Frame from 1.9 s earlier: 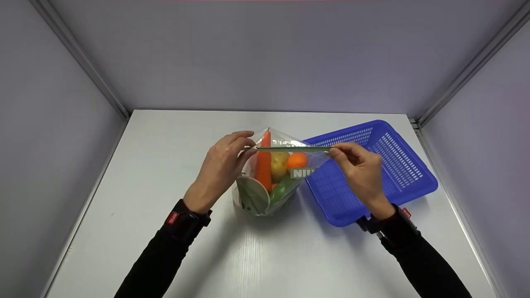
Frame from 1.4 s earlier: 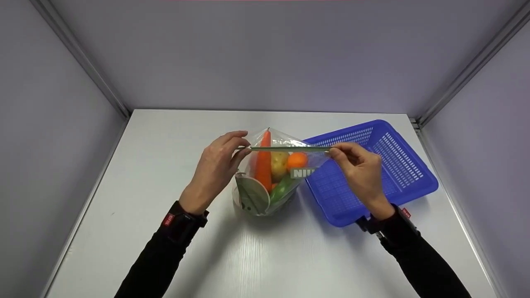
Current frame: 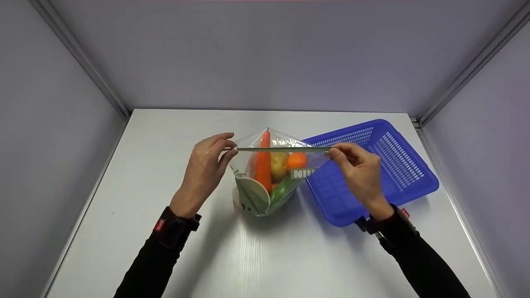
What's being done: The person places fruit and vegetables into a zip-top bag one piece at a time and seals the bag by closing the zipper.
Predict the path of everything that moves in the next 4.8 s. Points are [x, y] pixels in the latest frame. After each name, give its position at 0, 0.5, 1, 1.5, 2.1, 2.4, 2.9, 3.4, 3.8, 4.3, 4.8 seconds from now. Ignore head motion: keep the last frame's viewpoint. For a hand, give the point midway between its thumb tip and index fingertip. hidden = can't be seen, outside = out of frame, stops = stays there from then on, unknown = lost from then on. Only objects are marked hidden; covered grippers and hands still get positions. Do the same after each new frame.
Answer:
left hand: [235, 151] [229, 150] [224, 150] [219, 150] [216, 150] [215, 150] [214, 150] [233, 161] [251, 177] [242, 167] unknown
right hand: [331, 151] [330, 151] [331, 151] [332, 151] [332, 151] [333, 151] [333, 151] [323, 152] [297, 166] [285, 163] unknown

